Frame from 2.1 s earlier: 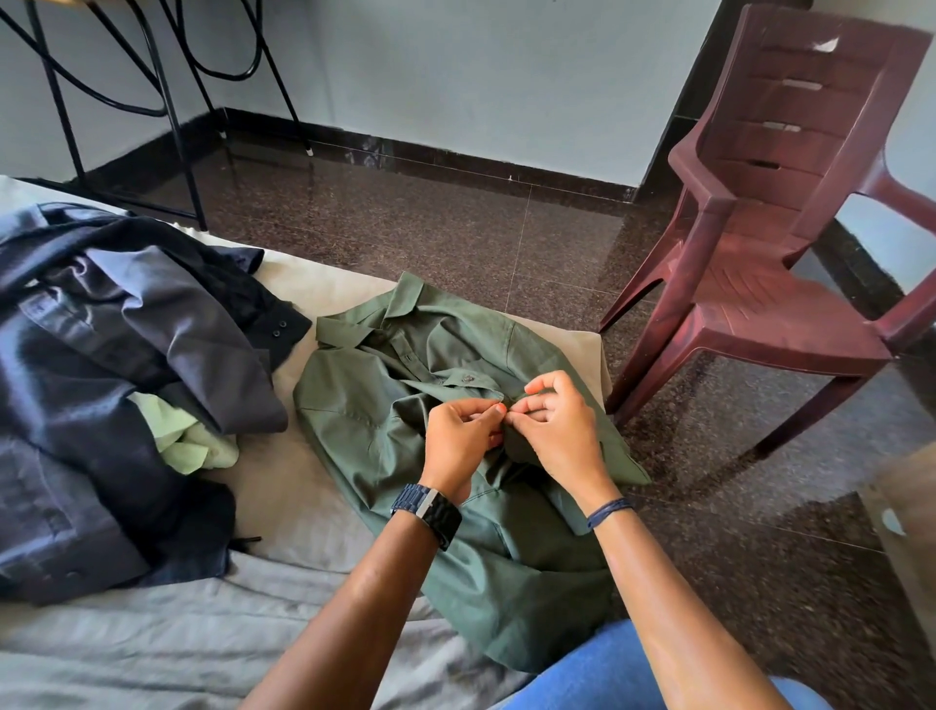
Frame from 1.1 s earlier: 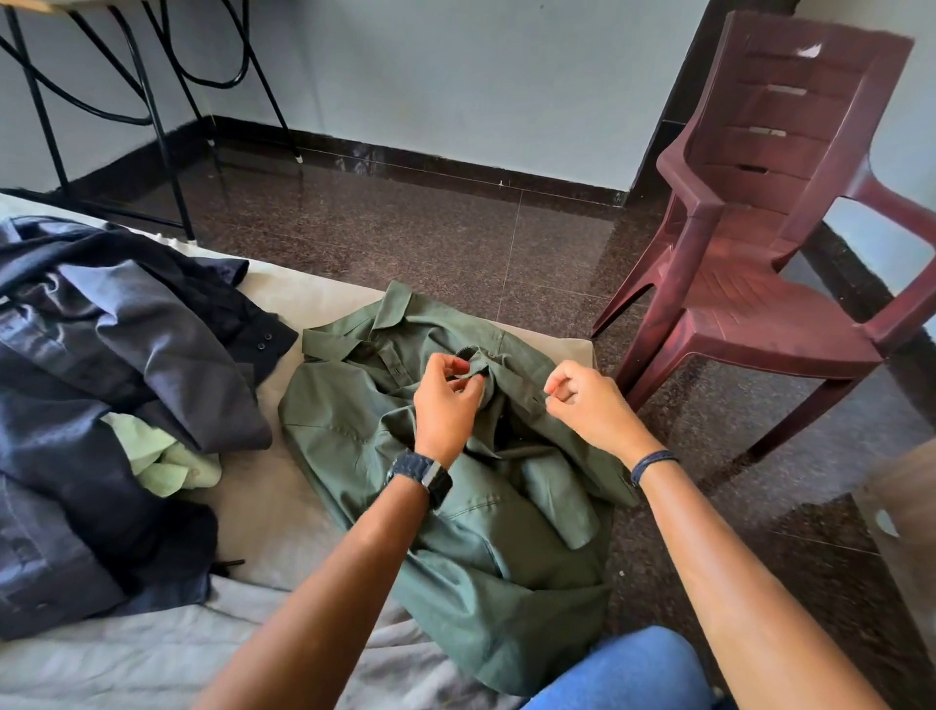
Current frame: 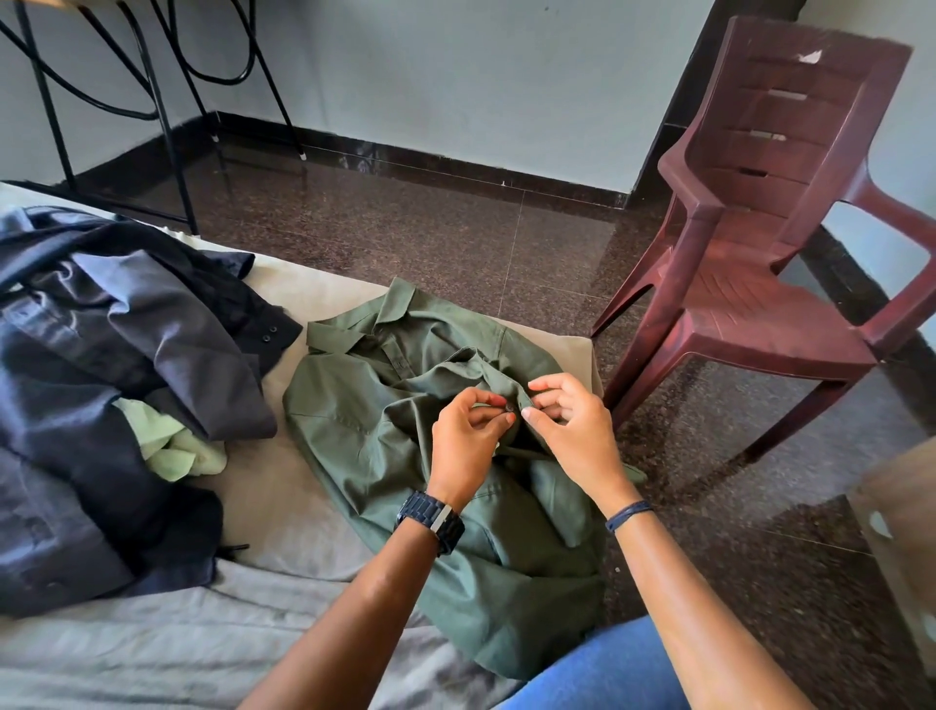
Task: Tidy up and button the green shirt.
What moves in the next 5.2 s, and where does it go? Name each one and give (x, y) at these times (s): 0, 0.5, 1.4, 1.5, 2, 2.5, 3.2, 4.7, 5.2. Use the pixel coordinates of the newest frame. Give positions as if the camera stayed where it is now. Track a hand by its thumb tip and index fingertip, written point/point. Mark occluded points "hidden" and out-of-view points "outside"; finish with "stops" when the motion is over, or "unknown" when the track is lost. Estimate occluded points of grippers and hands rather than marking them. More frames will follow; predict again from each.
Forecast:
left hand: (511, 416)/(504, 408) (506, 416)/(511, 411) (509, 427)/(515, 418) (512, 415)/(517, 421) (507, 411)/(506, 403) (545, 423)/(535, 386) (509, 436)/(528, 416) (543, 479)/(544, 489) (558, 498)/(562, 514)
right hand: (524, 410)/(529, 388) (518, 415)/(527, 393) (519, 421)/(534, 400) (520, 423)/(534, 401) (531, 409)/(543, 394) (569, 422)/(572, 417) (554, 454)/(543, 451) (550, 480)/(548, 473) (568, 491)/(574, 464)

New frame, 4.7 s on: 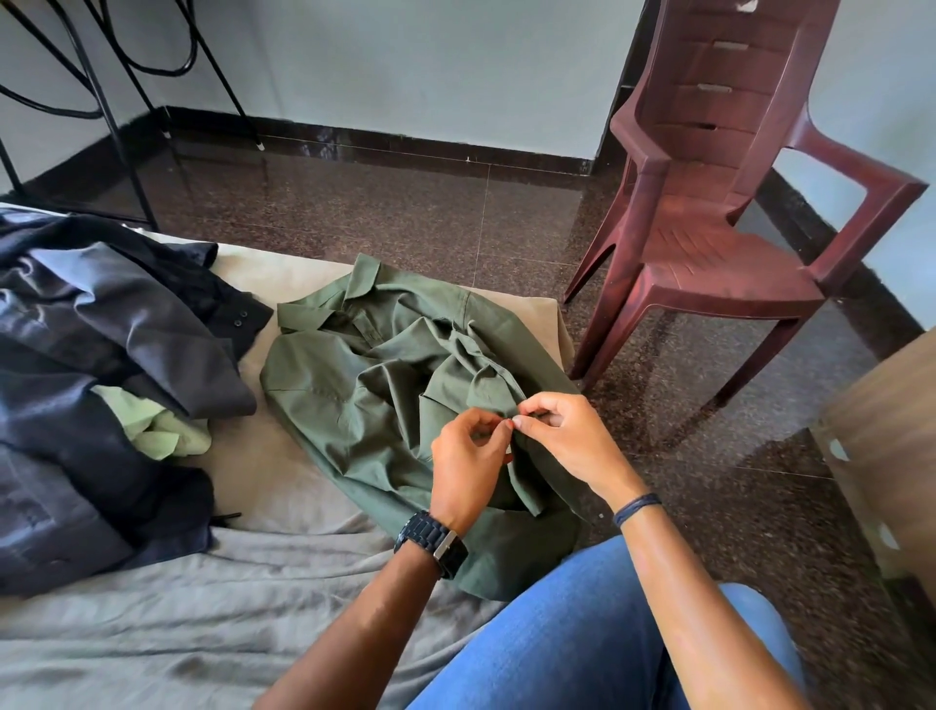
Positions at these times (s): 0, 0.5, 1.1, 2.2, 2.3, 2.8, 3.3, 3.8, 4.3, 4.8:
left hand: (506, 420)/(507, 429) (521, 437)/(525, 450) (519, 442)/(529, 451) (520, 426)/(528, 448) (515, 429)/(527, 449) (520, 441)/(532, 445) (478, 421)/(478, 420) (396, 393)/(396, 369) (382, 404)/(381, 379) (460, 400)/(462, 369)
right hand: (512, 421)/(510, 415) (529, 429)/(532, 404) (528, 434)/(535, 415) (525, 436)/(543, 418) (528, 440)/(542, 423) (523, 437)/(525, 424) (557, 473)/(543, 481) (437, 360)/(417, 325) (472, 399)/(474, 408) (481, 386)/(476, 362)

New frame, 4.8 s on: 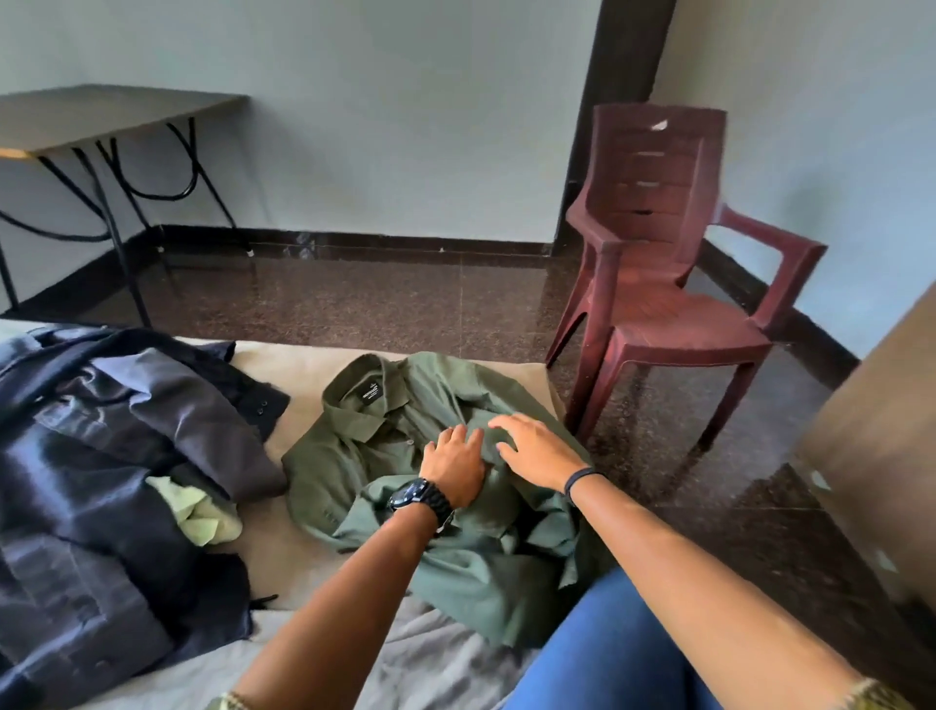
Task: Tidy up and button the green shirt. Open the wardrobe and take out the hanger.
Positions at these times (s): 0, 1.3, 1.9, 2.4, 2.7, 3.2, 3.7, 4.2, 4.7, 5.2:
wooden wardrobe door: (880, 454) (880, 454) (880, 454) (880, 454) (880, 454) (880, 454) (880, 454) (880, 454) (880, 454) outside
left hand: (480, 456)/(478, 429) outside unknown
right hand: (498, 440)/(490, 420) outside unknown

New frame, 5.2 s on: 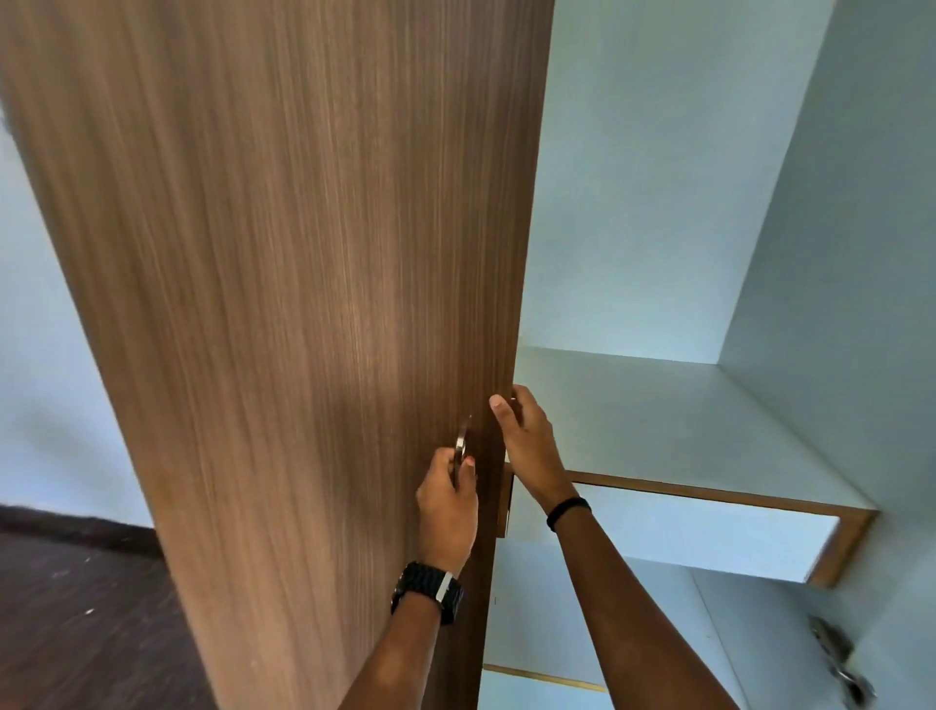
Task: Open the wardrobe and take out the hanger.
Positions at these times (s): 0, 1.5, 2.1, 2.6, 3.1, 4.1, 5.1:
wooden wardrobe door: (307, 337) outside outside outside stops
bunch of blue and green hangers: hidden (309, 364) (309, 364) (309, 364) (334, 353) (347, 373) (351, 347)
green plastic hanger: hidden (335, 397) (335, 397) (335, 397) (349, 408) (357, 431) (399, 434)
right hand: (493, 395)/(493, 389) outside outside (97, 517)/(84, 484) (344, 359)/(370, 366) (342, 329)/(339, 339) (372, 340)/(362, 335)

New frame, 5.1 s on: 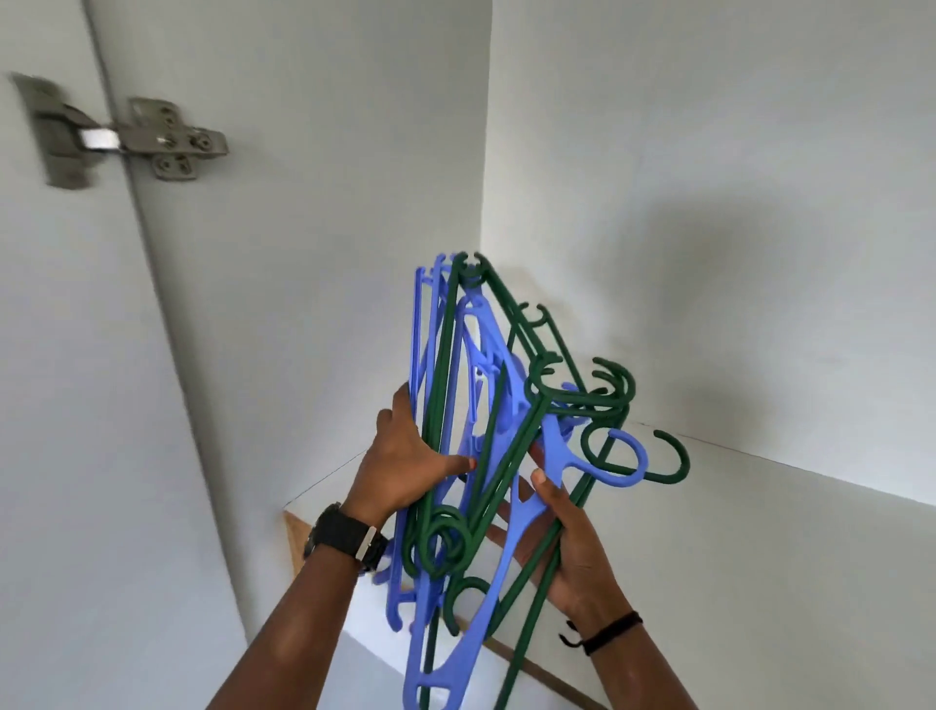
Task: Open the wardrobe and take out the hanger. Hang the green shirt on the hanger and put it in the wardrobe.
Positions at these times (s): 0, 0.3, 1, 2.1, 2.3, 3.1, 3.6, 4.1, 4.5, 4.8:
bunch of blue and green hangers: (490, 439) (349, 510) hidden hidden hidden hidden hidden hidden hidden hidden
green plastic hanger: (541, 571) (444, 677) hidden hidden hidden hidden hidden hidden hidden hidden
left hand: (475, 461)/(413, 382) (320, 643)/(141, 491) unknown
right hand: (527, 478)/(509, 439) outside/(381, 568) unknown

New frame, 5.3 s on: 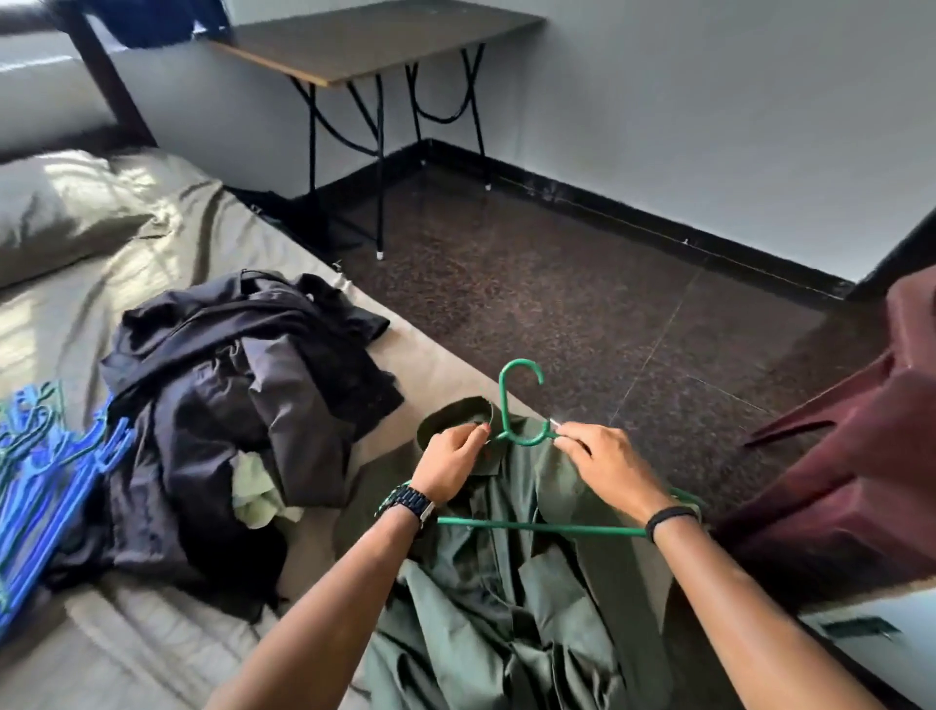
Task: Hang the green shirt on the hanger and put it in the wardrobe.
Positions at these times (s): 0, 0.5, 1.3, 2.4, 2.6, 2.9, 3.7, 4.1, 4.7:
olive green shirt: (512, 593) (502, 587) (428, 585) (438, 564) (442, 563) (445, 557) (456, 599) outside hidden
green plastic hanger: (541, 483) (535, 454) (441, 436) (395, 450) (388, 459) (406, 460) (491, 401) (695, 401) hidden
left hand: (487, 428)/(475, 458) (422, 455)/(422, 462) (425, 419)/(411, 408) (350, 431)/(363, 440) (356, 431)/(366, 443) (388, 441)/(377, 460) (469, 340)/(476, 362) (658, 308)/(667, 338) unknown
right hand: (558, 440)/(551, 434) (558, 430)/(553, 416) (460, 402)/(447, 408) (510, 440)/(505, 432) (529, 430)/(518, 418) (509, 404)/(501, 396) (555, 425)/(541, 397) outside unknown

